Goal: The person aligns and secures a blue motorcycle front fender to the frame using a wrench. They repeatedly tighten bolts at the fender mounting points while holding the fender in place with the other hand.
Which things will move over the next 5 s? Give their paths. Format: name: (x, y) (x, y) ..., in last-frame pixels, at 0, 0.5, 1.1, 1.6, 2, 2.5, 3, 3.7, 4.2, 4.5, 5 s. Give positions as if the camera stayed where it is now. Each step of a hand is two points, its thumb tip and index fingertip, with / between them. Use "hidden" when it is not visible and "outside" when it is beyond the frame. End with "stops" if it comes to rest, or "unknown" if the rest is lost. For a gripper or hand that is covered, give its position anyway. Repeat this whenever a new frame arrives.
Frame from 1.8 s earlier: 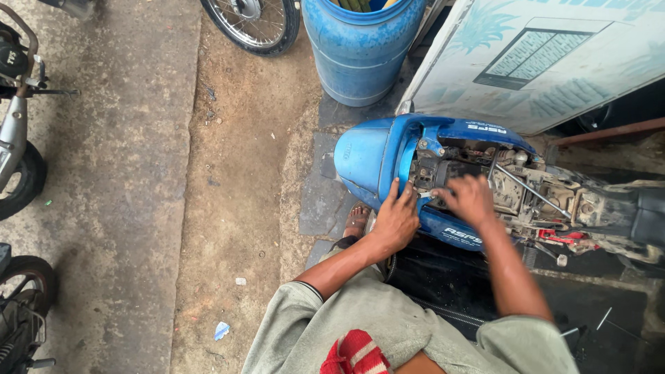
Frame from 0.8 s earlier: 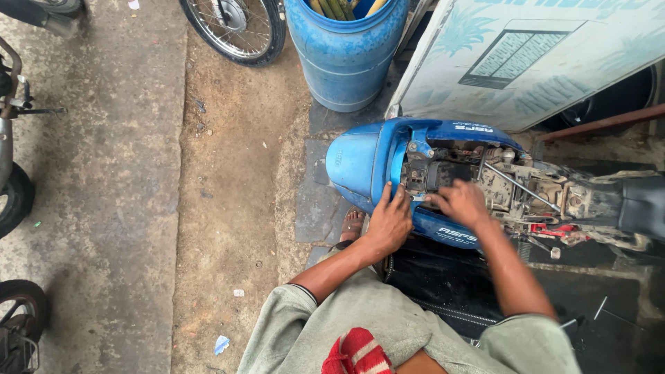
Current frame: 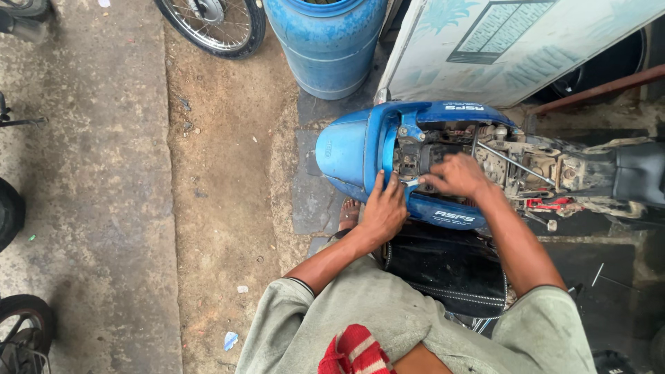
silver ring wrench: (439, 178) (414, 221) (440, 177) (414, 220) (439, 182) (430, 206) (433, 198) (418, 223) (434, 165) (433, 167) (419, 214)
right hand: (420, 181)/(434, 179) (411, 205)/(415, 215) (417, 179)/(433, 175) (411, 209)/(412, 220) (421, 180)/(437, 181) (415, 198)/(426, 207) (418, 192)/(433, 200) (414, 213)/(418, 225) (414, 172)/(428, 167) (412, 173)/(422, 170) (414, 204)/(417, 216)

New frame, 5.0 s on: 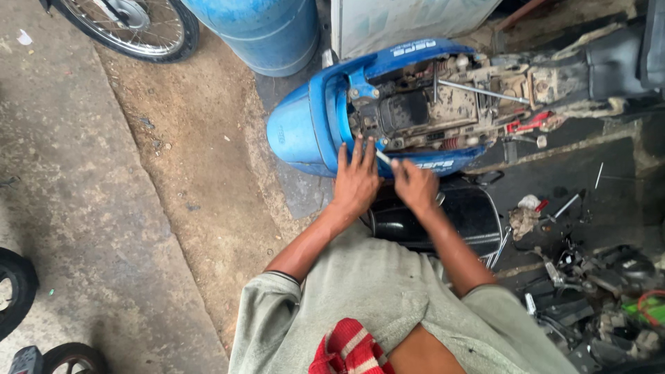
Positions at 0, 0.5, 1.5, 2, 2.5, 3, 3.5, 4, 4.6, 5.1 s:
silver ring wrench: (400, 169) (396, 114) (394, 111) (401, 175) (403, 116) (400, 175) (408, 124) (392, 192) (414, 124) (402, 113)
left hand: (379, 179)/(371, 153) (380, 177)/(368, 159) (388, 176)/(371, 155) (380, 173)/(370, 156) (389, 171)/(372, 154) (385, 177)/(371, 160) (378, 172)/(368, 150) (377, 181)/(374, 163) (386, 166)/(370, 145) (389, 177)/(372, 160)
right hand: (391, 160)/(400, 171) (374, 131)/(391, 122) (373, 127)/(388, 117) (392, 164)/(398, 169) (383, 127)/(397, 122) (391, 163)/(397, 164) (382, 131)/(396, 124) (388, 182)/(394, 185) (395, 129)/(404, 127) (383, 121)/(395, 118)

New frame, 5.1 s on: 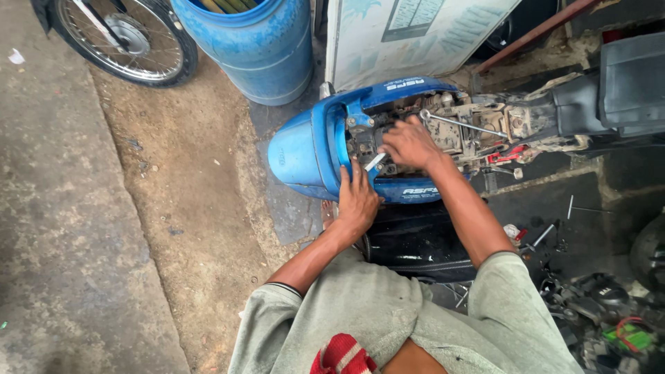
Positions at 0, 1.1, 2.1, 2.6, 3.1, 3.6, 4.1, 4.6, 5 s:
silver ring wrench: (394, 143) (402, 136) (391, 214) (396, 155) (396, 212) (400, 156) (406, 196) (406, 176) (405, 189)
right hand: (376, 150)/(387, 147) (378, 152)/(388, 147) (383, 201)/(390, 212) (379, 162)/(394, 155) (390, 201)/(397, 211) (379, 164)/(397, 161) (394, 187)/(404, 196) (387, 170)/(398, 173) (393, 183)/(404, 188)

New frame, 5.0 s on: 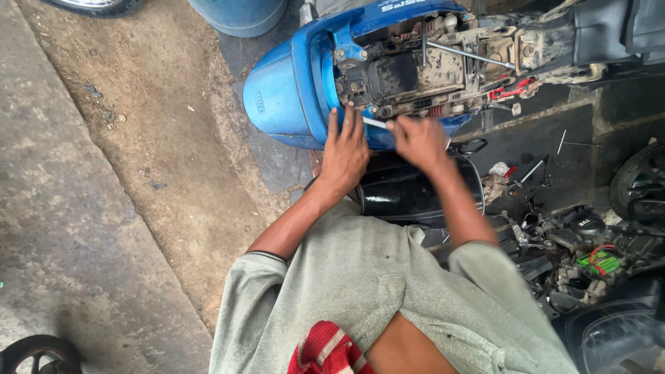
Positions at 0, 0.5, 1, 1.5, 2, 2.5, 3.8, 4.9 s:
silver ring wrench: (400, 129) (400, 134) (400, 103) (384, 154) (391, 90) (389, 156) (397, 145) (397, 141)
left hand: (365, 150)/(358, 125) (362, 146)/(356, 127) (368, 147)/(358, 128) (367, 150)/(359, 136) (376, 145)/(361, 136) (375, 146)/(363, 125) (330, 136)/(322, 103) (334, 133)/(326, 104)
right hand: (387, 122)/(399, 127) (379, 125)/(390, 130) (381, 104)/(400, 105) (379, 142)/(384, 151) (374, 98)/(392, 91) (382, 142)/(389, 153) (375, 128)/(379, 130) (370, 129)/(380, 131)

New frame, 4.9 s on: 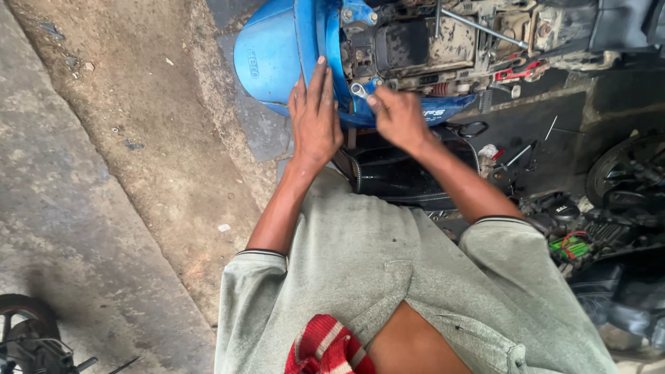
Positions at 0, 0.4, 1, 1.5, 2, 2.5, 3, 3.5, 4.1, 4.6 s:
silver ring wrench: (397, 116) (405, 38) (407, 93) (409, 80) (350, 144) (304, 148) (324, 131) (347, 98) (411, 76) (398, 42)
left hand: (333, 103)/(327, 69) (331, 101)/(327, 67) (332, 107)/(326, 72) (332, 106)/(328, 71) (357, 136)/(358, 109) (289, 122)/(307, 117) (316, 101)/(329, 91) (345, 83)/(351, 65) (330, 63)/(326, 34) (330, 63)/(326, 36)
right hand: (370, 101)/(380, 104) (366, 82)/(372, 75) (369, 94)/(383, 95) (368, 89)/(380, 87) (369, 128)/(366, 126) (361, 99)/(370, 98) (356, 94)/(366, 92) (353, 99)/(353, 93) (368, 82)/(362, 64) (365, 85)/(358, 79)

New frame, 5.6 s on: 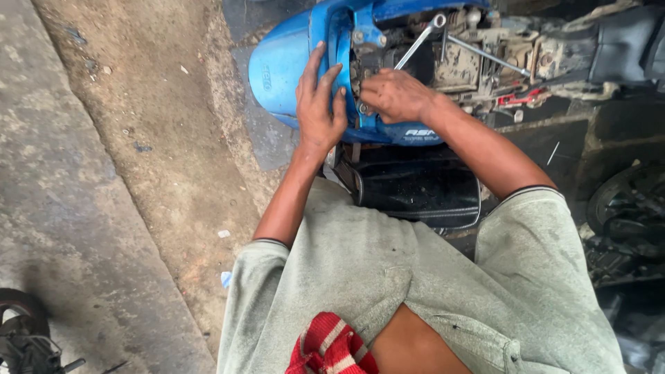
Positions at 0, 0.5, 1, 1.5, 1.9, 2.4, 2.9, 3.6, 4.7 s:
silver ring wrench: (405, 60) (411, 92) (394, 139) (427, 8) (418, 81) (426, 12) (420, 47) (421, 19) (415, 32)
left hand: (339, 88)/(338, 64) (339, 90)/(337, 66) (339, 91)/(338, 66) (339, 92)/(337, 69) (338, 93)/(337, 66) (376, 38)/(377, 38) (375, 50)/(376, 49) (378, 36)/(379, 35) (372, 36)/(372, 34)
right hand: (375, 110)/(372, 103) (373, 111)/(379, 107) (366, 115)/(372, 111) (394, 41)/(390, 36) (388, 45)/(393, 42) (385, 45)/(383, 36) (424, 42)/(433, 43) (421, 7)/(430, 8) (413, 28)/(431, 27)

